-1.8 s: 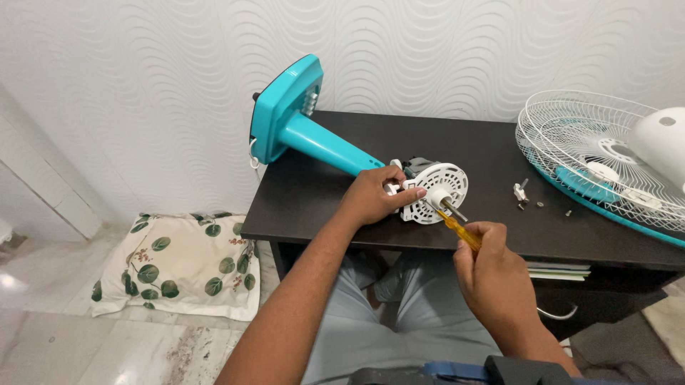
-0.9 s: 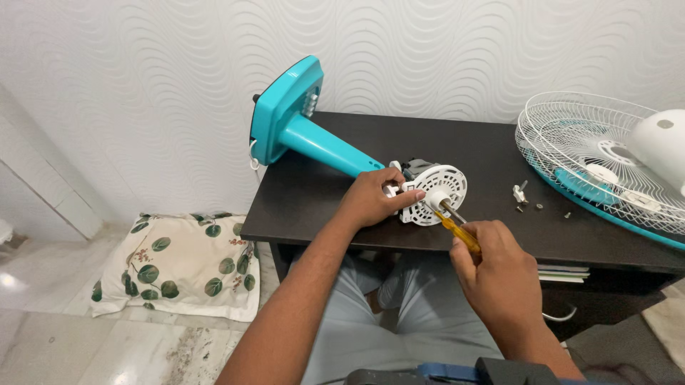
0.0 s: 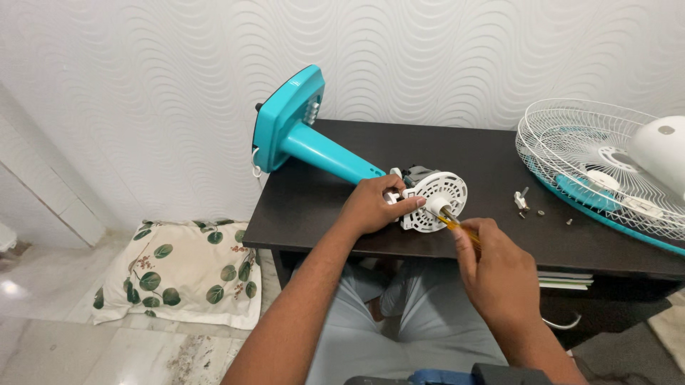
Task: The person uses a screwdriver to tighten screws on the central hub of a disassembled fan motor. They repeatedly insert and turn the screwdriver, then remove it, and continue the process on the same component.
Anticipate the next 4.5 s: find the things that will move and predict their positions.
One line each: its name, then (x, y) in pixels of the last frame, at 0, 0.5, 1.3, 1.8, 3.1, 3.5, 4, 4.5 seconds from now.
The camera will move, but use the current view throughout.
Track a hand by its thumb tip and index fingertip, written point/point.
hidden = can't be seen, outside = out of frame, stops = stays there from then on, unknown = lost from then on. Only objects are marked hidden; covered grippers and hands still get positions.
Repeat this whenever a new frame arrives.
right hand: (458, 236)/(473, 226) (455, 239)/(466, 237) (456, 241)/(471, 228) (455, 244)/(474, 236) (459, 237)/(474, 242) (456, 238)/(476, 227) (456, 234)/(475, 226) (451, 229)/(465, 229)

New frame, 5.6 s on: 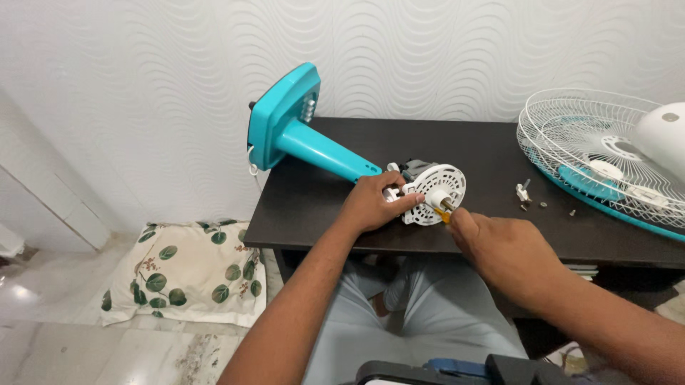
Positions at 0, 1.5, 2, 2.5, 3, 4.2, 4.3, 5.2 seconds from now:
yellow-handled screwdriver: (446, 217) (485, 231) (477, 229) (462, 228) (463, 227) (455, 224) stops
right hand: (457, 240)/(462, 227) (470, 231)/(483, 227) (472, 237)/(476, 222) (458, 238)/(460, 217) (457, 228)/(462, 217) (454, 235)/(457, 220) (456, 232)/(460, 221) (453, 235)/(470, 234)

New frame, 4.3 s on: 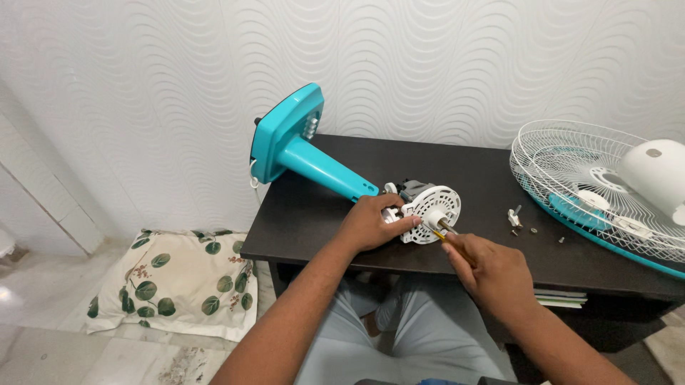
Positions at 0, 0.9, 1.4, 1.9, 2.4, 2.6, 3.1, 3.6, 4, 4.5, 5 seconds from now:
yellow-handled screwdriver: (447, 242) (445, 241) (439, 241) (443, 239) (443, 240) (443, 239) (440, 239) (439, 238) (438, 247) (486, 230) (466, 212)
left hand: (419, 223)/(403, 214) (419, 221)/(402, 211) (418, 222)/(403, 214) (420, 221)/(403, 214) (418, 220)/(404, 212) (419, 221)/(403, 212) (419, 223)/(403, 212) (420, 223)/(404, 213) (417, 222)/(402, 212) (410, 220)/(398, 189) (399, 209)/(397, 189)
right hand: (446, 249)/(451, 239) (444, 253)/(460, 252) (441, 247)/(457, 259) (449, 237)/(447, 262) (441, 250)/(461, 258) (445, 250)/(462, 256) (443, 245)/(454, 259) (445, 243)/(451, 267) (446, 253)/(453, 273) (480, 236)/(487, 243) (463, 217)/(475, 213)

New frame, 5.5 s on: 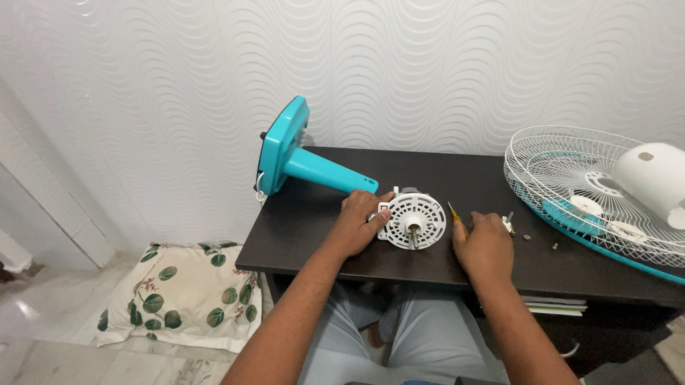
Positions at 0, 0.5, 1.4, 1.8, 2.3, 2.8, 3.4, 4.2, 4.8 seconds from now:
small metal screw: (502, 240) (502, 240) (502, 240) (502, 240) (502, 240) (502, 240) (502, 240) (512, 255) (513, 254)
left hand: (389, 214)/(392, 195) (389, 213)/(393, 194) (390, 213)/(384, 183) (390, 213)/(381, 180) (388, 213)/(380, 183) (391, 210)/(364, 164) (414, 207)/(404, 175) (413, 185)/(418, 190) (395, 188)/(384, 177)
right hand: (457, 225)/(472, 218) (461, 276)/(470, 259) (523, 242)/(518, 234) (506, 244)/(511, 240) (511, 247)/(517, 246) (502, 253)/(510, 252) (535, 260)/(528, 245) (515, 252)/(519, 253) (519, 260)/(521, 254)

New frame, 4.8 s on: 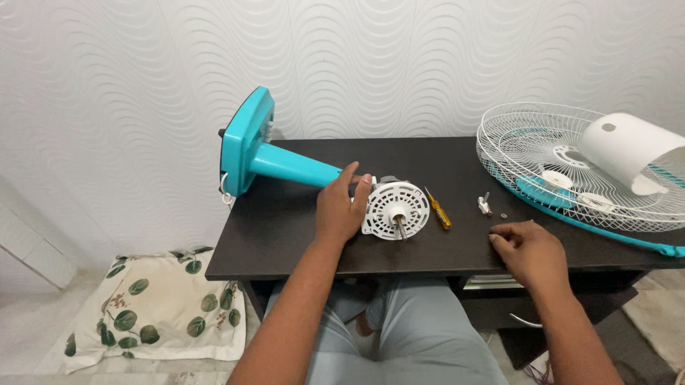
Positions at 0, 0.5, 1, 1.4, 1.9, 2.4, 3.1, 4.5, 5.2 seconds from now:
small metal screw: (491, 234) (486, 232) (480, 240) (483, 250) (483, 256) (462, 263) (385, 195) (383, 203) hidden
left hand: (368, 177)/(356, 166) (383, 189)/(367, 179) (386, 187)/(367, 180) (375, 176)/(368, 183) (372, 171)/(368, 183) (372, 174)/(368, 184) (384, 182)/(367, 185) (388, 190)/(371, 185) (389, 193)/(373, 187)
right hand: (495, 236)/(496, 230) (490, 229)/(496, 229) (485, 240)/(489, 239) (489, 256)/(489, 241) (499, 268)/(488, 253) (471, 267)/(471, 255) (402, 194)/(403, 186) (397, 202)/(413, 189) (402, 203)/(406, 183)

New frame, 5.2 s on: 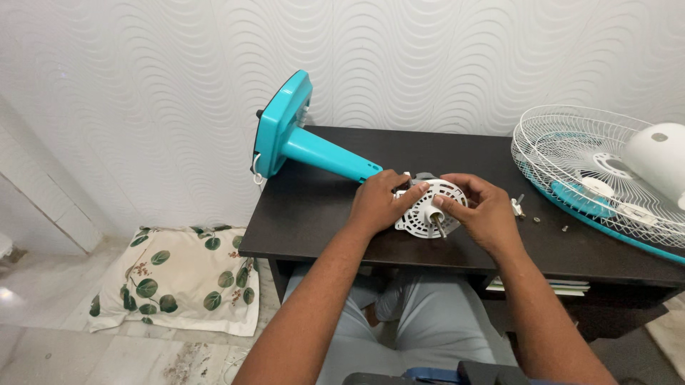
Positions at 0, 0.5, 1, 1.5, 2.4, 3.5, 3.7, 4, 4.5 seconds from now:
yellow-handled screwdriver: (470, 209) (470, 209) (470, 209) (470, 209) (470, 209) (470, 209) (470, 209) (481, 215) (485, 213)
right hand: (438, 200)/(442, 181) (437, 204)/(442, 182) (438, 201)/(443, 181) (436, 204)/(446, 175) (449, 200)/(458, 178) (529, 212)/(515, 200) (478, 217)/(494, 198) (471, 223)/(483, 218) (498, 216)/(499, 212)

